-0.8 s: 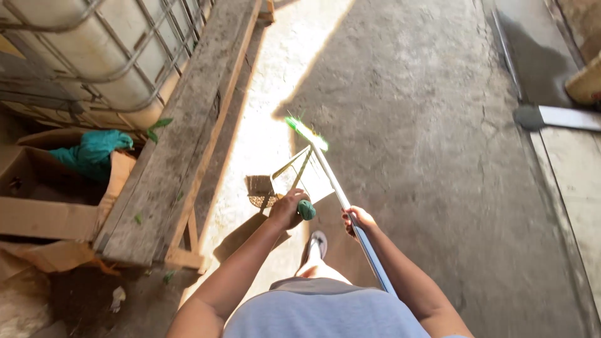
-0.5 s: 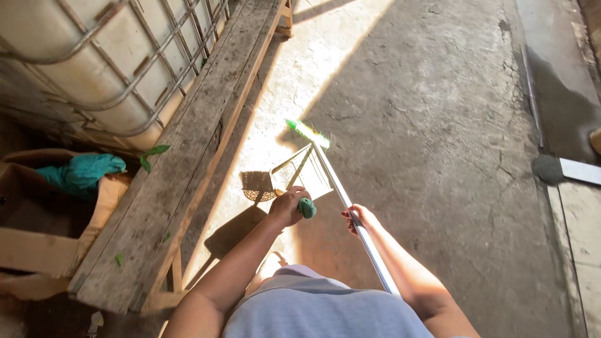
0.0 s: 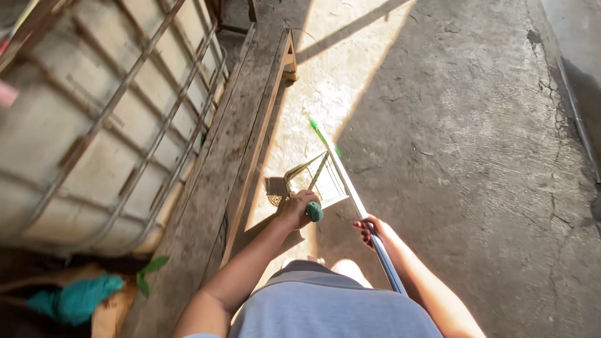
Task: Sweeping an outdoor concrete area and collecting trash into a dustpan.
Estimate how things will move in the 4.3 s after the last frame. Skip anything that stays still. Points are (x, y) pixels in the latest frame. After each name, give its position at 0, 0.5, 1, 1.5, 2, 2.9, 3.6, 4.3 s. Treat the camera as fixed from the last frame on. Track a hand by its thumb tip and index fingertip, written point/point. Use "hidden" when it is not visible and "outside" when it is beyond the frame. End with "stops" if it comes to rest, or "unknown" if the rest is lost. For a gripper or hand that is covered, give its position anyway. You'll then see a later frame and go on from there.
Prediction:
green broom with long pale handle: (348, 184) (359, 85) (346, 12) outside outside outside outside hidden
green long-handled dustpan: (315, 182) (334, 54) outside outside outside outside outside (349, 102)
left hand: (315, 214)/(318, 206) (333, 94)/(336, 85) (322, 10)/(321, 3) outside outside outside outside (326, 116)/(324, 130)
right hand: (363, 217)/(355, 224) (377, 112)/(374, 115) (359, 30)/(358, 30) outside outside outside outside (330, 135)/(324, 144)

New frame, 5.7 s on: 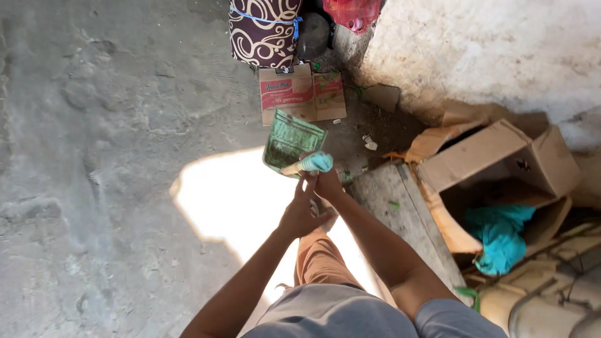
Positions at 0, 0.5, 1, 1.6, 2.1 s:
green long-handled dustpan: (295, 146) (330, 107) (324, 100) hidden hidden
left hand: (332, 210)/(308, 169) (343, 150)/(342, 134) (266, 156)/(228, 143) outside outside
right hand: (300, 172)/(302, 160) (322, 128)/(329, 120) (262, 162)/(247, 135) outside outside

